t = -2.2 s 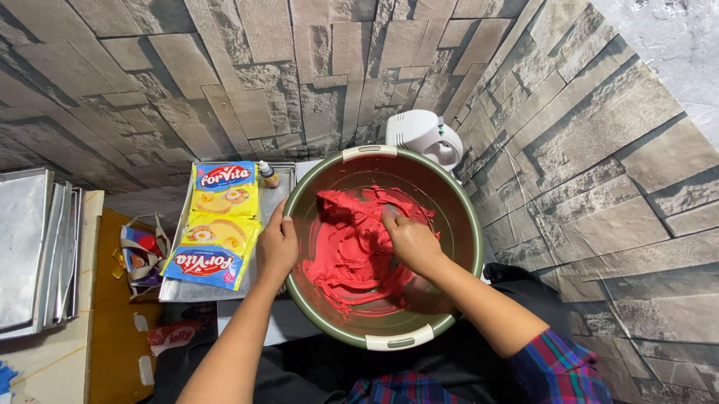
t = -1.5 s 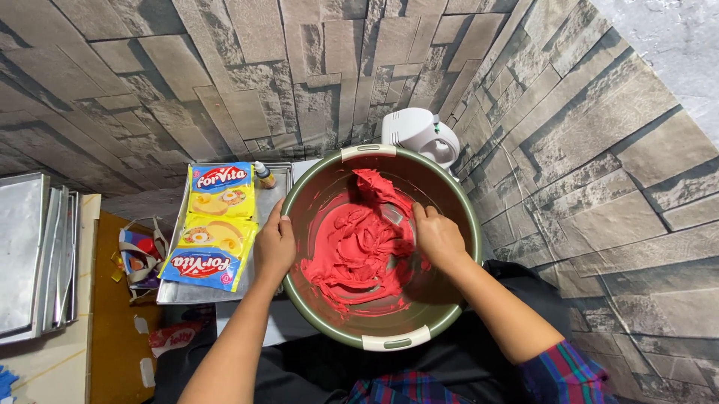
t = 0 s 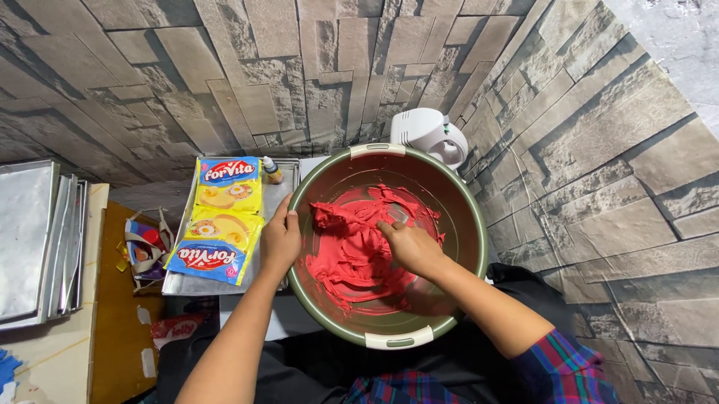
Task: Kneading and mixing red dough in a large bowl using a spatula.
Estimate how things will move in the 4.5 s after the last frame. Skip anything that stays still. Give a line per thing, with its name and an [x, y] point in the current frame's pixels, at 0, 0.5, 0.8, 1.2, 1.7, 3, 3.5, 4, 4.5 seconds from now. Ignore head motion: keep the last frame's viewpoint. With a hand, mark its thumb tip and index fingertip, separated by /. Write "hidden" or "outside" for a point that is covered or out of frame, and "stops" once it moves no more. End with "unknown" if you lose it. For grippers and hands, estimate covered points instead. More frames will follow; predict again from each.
dough-covered spatula: [362, 221] [366, 213] [372, 210] [356, 222] [358, 214] [361, 208] [347, 222] [346, 225] [345, 233]
left hand: [291, 214]/[293, 195] [286, 225]/[290, 212] [287, 216]/[292, 203] [288, 203]/[296, 191] [280, 223]/[286, 207] [279, 203]/[289, 192] stops
right hand: [390, 239]/[383, 230] [393, 230]/[387, 222] [401, 225]/[391, 216] [389, 233]/[378, 226] [389, 227]/[380, 218] [390, 219]/[380, 211] [379, 230]/[370, 223] [379, 231]/[367, 226] [379, 238]/[365, 232]

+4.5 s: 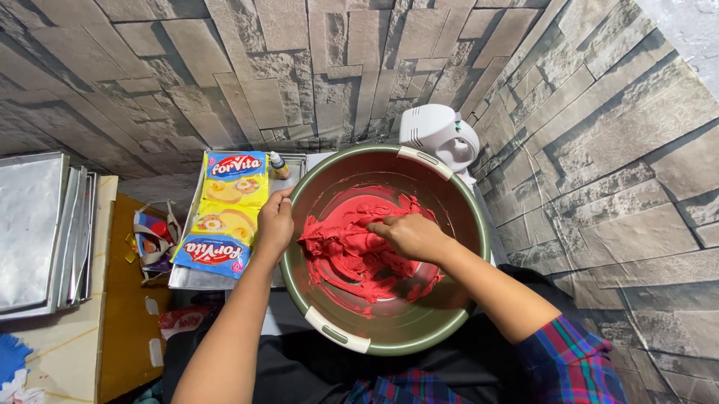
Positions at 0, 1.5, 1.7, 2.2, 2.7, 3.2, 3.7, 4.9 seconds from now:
dough-covered spatula: [352, 230] [363, 217] [372, 208] [376, 232] [383, 217] [377, 223] [389, 226] [414, 281]
left hand: [287, 200]/[297, 188] [286, 204]/[295, 193] [287, 216]/[296, 205] [293, 209]/[299, 198] [293, 206]/[302, 188] [296, 219]/[304, 208] [295, 211]/[302, 197] [292, 194]/[293, 183]
right hand: [386, 235]/[373, 229] [385, 262]/[382, 235] [395, 237]/[387, 225] [392, 256]/[385, 244] [393, 244]/[392, 231] [388, 255]/[385, 241] [403, 245]/[395, 238] [437, 291]/[435, 287]

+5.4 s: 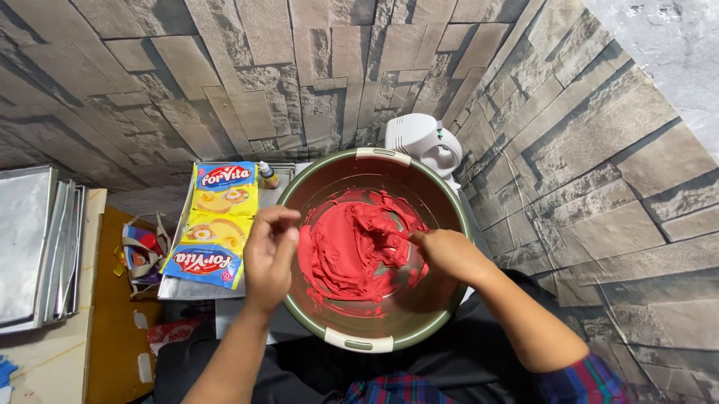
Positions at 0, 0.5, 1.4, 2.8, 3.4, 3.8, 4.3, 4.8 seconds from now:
large green plastic bowl: [373, 249] [373, 249] [373, 249] [377, 266] stops
dough-covered spatula: [398, 233] [390, 224] [393, 224] [405, 214] [357, 219] [352, 262] [375, 231] [392, 288]
left hand: [292, 230]/[297, 216] outside/[412, 401] [272, 258]/[258, 238] [286, 213]/[294, 192] [284, 208]/[296, 188] stops
right hand: [421, 255]/[412, 244] [423, 233]/[408, 233] [423, 237]/[410, 230] [424, 233]/[417, 219] [374, 224]/[365, 222] [379, 264]/[374, 265] [405, 241]/[395, 237] [411, 296]/[408, 294]

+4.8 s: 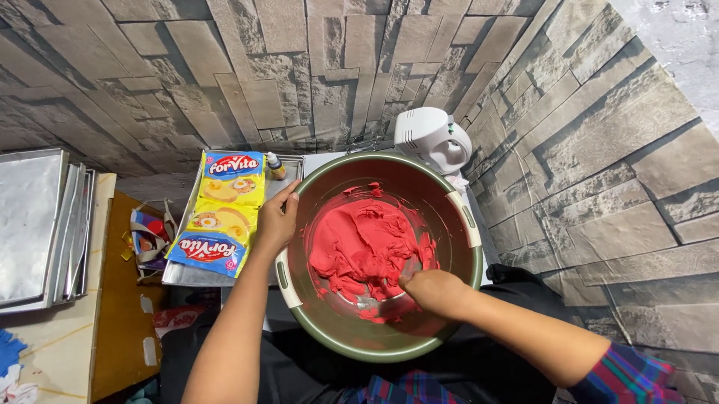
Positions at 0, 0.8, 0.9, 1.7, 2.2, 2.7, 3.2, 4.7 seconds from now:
dough-covered spatula: [397, 282] [380, 300] [373, 296] [396, 233] [410, 221] [388, 279] [403, 229] [371, 241]
left hand: [293, 198]/[300, 181] [293, 198]/[297, 184] [292, 199]/[297, 184] [289, 208]/[292, 190] [287, 205]/[291, 187] [284, 205]/[288, 187] [285, 204]/[289, 187] [277, 215]/[278, 199]
right hand: [415, 291]/[413, 289] [376, 323]/[390, 310] [367, 318]/[382, 302] [408, 238]/[406, 238] [426, 244]/[428, 237] [393, 301]/[389, 288] [423, 241]/[418, 236] [382, 248]/[372, 243]

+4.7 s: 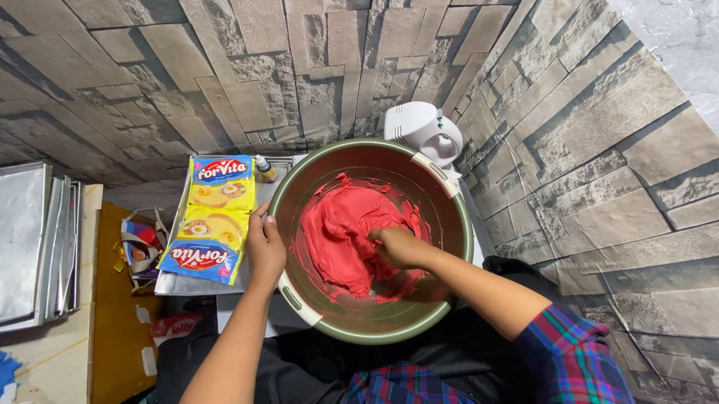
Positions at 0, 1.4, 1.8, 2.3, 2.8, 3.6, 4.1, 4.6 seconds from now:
dough-covered spatula: [365, 239] [370, 267] [404, 263] [408, 233] [372, 270] [373, 241] [403, 272] [387, 207]
left hand: [267, 218]/[268, 201] [276, 204]/[275, 194] [280, 233]/[273, 229] [281, 214]/[276, 200] [278, 215]/[273, 195] [276, 232]/[271, 215] [271, 209]/[270, 191] [268, 237]/[263, 219]
right hand: [376, 245]/[366, 241] [382, 267]/[376, 269] [428, 270]/[421, 272] [426, 251]/[420, 245] [385, 279]/[378, 280] [385, 251]/[379, 244] [425, 275]/[420, 275] [402, 212]/[397, 211]

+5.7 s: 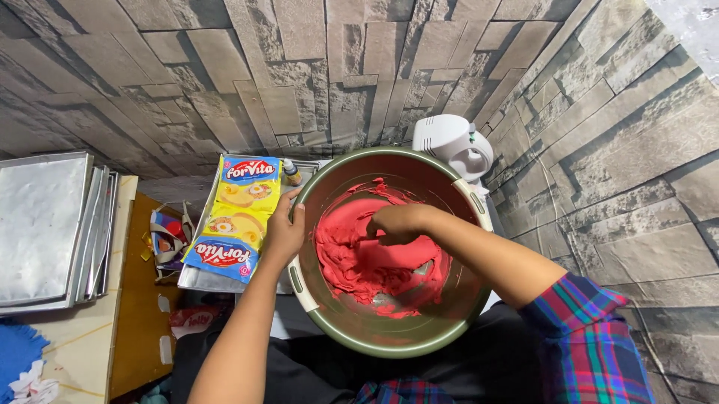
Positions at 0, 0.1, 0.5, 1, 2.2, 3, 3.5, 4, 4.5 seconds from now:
large green plastic bowl: [391, 252] [390, 252] [388, 255] [388, 254] [388, 251] [388, 249] [390, 252] [387, 259] [387, 267]
dough-covered spatula: [364, 239] [369, 252] [408, 287] [431, 232] [378, 233] [422, 283] [413, 224] [389, 203] [361, 254]
left hand: [298, 204]/[299, 189] [298, 203]/[300, 188] [299, 201]/[303, 186] [295, 250]/[284, 236] [298, 213]/[294, 193] [302, 204]/[299, 184] [292, 241]/[288, 225] [298, 205]/[304, 184] [305, 201]/[313, 179]
right hand: [383, 240]/[376, 241] [387, 255]/[382, 254] [428, 290]/[417, 290] [455, 244]/[445, 237] [393, 233]/[388, 236] [452, 291]/[444, 286] [434, 231]/[429, 229] [405, 204]/[399, 205] [377, 250]/[364, 252]

